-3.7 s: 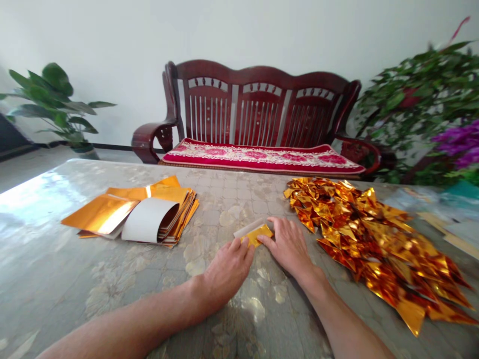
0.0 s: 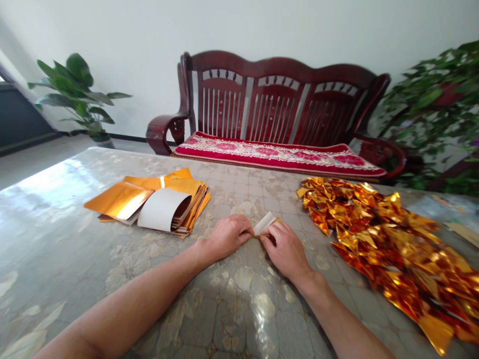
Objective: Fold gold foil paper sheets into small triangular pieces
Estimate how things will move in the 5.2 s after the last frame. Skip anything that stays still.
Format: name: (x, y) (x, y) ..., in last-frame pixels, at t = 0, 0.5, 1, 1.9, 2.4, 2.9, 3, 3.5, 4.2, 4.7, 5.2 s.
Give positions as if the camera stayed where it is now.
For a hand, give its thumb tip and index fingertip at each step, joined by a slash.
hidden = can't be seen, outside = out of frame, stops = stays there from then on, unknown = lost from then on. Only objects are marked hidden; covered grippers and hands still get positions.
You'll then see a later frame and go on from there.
folded gold foil paper: (263, 225) (262, 227) (263, 226) (263, 226) (263, 226) (263, 226) (262, 226) (265, 225) (266, 226) (269, 228) (268, 235)
left hand: (249, 233)/(252, 237) (249, 235)/(252, 240) (250, 236)/(251, 241) (253, 233)/(249, 236) (254, 233)/(249, 235) (253, 234)/(249, 235) (253, 234)/(249, 235) (256, 237)/(259, 241) (263, 242)/(260, 244) (270, 239)/(269, 233) (267, 248)/(267, 242)
right hand: (264, 234)/(264, 240) (264, 235)/(265, 240) (264, 235)/(264, 239) (263, 233)/(266, 238) (268, 232)/(270, 238) (269, 232)/(271, 237) (269, 232)/(271, 237) (269, 230)/(272, 235) (273, 230)/(269, 233) (278, 228)/(271, 228) (279, 227)/(273, 224)

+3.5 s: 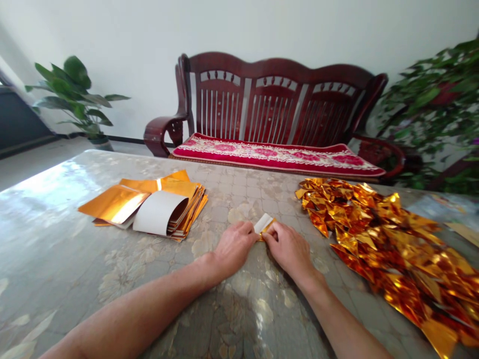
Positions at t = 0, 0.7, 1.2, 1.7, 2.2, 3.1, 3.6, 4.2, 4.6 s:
folded gold foil paper: (263, 227) (264, 228) (267, 231) (266, 237) (267, 240) (267, 242) (266, 246) (266, 250) (265, 251)
left hand: (254, 240)/(257, 244) (261, 245)/(258, 247) (269, 242)/(267, 235) (265, 251)/(265, 245) (266, 251)/(267, 245) (267, 254)/(269, 242) (264, 253)/(267, 244) stops
right hand: (267, 233)/(271, 238) (271, 233)/(267, 235) (276, 231)/(269, 230) (277, 229)/(271, 226) (272, 228)/(270, 226) (271, 232)/(268, 232) (273, 234)/(266, 235) stops

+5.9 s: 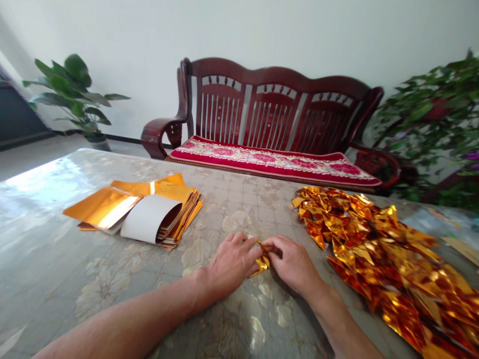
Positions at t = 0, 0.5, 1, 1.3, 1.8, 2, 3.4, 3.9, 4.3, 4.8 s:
folded gold foil paper: (262, 258) (262, 258) (262, 257) (263, 257) (260, 252) (254, 246) (248, 242) stops
left hand: (261, 267)/(263, 252) (259, 266)/(259, 249) (260, 266)/(261, 252) (260, 264)/(259, 254) (257, 275)/(258, 275) (249, 266)/(248, 266) (247, 264)/(252, 261) (245, 264)/(253, 258) (246, 264)/(252, 261) (247, 265)/(251, 264)
right hand: (273, 252)/(263, 249) (275, 253)/(263, 256) (279, 250)/(265, 249) (275, 250)/(260, 249) (276, 251)/(258, 251) (273, 252)/(259, 252) (258, 242)/(259, 245) (256, 241)/(258, 242) (260, 242)/(261, 235) (265, 236)/(260, 238)

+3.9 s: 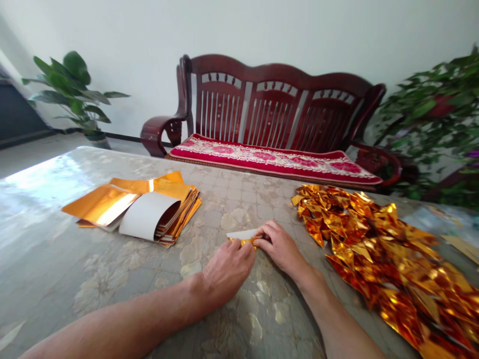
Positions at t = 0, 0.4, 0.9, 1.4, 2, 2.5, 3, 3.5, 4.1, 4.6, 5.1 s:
left hand: (243, 261)/(251, 255) (244, 261)/(250, 258) (245, 262)/(249, 261) (245, 260)/(252, 257) (242, 263)/(252, 256) (244, 265)/(255, 251) (243, 266)/(251, 259) (238, 243)/(242, 229) (238, 243)/(234, 241) (241, 242)/(245, 241) (249, 251)/(256, 250)
right hand: (255, 239)/(257, 239) (259, 239)/(260, 232) (264, 234)/(259, 235) (264, 231)/(261, 236) (261, 232)/(261, 235) (257, 234)/(260, 236) (255, 238)/(259, 241) (255, 239)/(252, 231) (254, 239)/(259, 240) (257, 239)/(257, 241) (258, 241)/(256, 235)

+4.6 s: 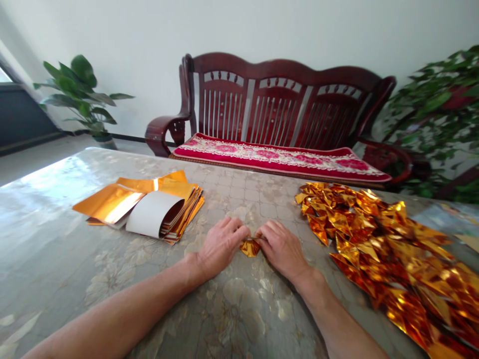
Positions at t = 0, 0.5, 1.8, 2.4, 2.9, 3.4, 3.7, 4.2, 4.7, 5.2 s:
left hand: (244, 240)/(248, 239) (251, 249)/(258, 248) (237, 236)/(251, 227) (242, 240)/(243, 235) (242, 239)/(245, 241) (241, 238)/(240, 239) (240, 236)/(238, 242) (240, 246)/(238, 247) (233, 251)/(235, 251) (241, 243)/(238, 234)
right hand: (260, 237)/(259, 239) (261, 239)/(259, 233) (254, 253)/(242, 256) (259, 245)/(247, 241) (259, 239)/(254, 233) (259, 236)/(255, 237) (260, 236)/(255, 237) (268, 242)/(255, 242) (261, 241)/(261, 248) (260, 241)/(263, 241)

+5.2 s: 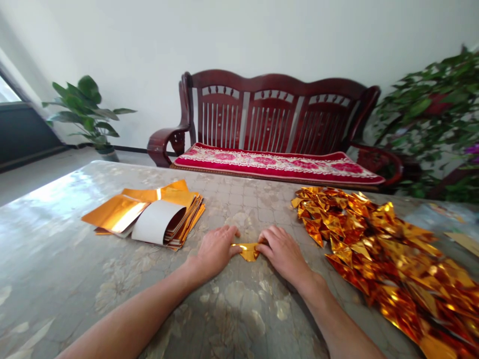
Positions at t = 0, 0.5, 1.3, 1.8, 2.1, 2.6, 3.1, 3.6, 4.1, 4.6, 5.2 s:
folded gold foil paper: (249, 250) (250, 252) (255, 238) (247, 254) (247, 241) (242, 240) (236, 236) (236, 234) (240, 236) (241, 239) (244, 238)
left hand: (241, 247)/(238, 239) (237, 248)/(238, 249) (249, 249)/(246, 257) (249, 235)/(252, 235) (241, 227)/(239, 233) (234, 236)/(235, 229) (229, 230)/(229, 235) (227, 228)/(226, 234) (230, 232)/(231, 224) (231, 231)/(238, 232) (229, 237)/(236, 237)
right hand: (259, 245)/(262, 245) (265, 246)/(264, 248) (254, 235)/(257, 246) (250, 240)/(247, 249) (251, 240)/(247, 238) (254, 240)/(253, 230) (249, 238)/(248, 237) (252, 231)/(251, 237) (255, 231)/(254, 236) stops

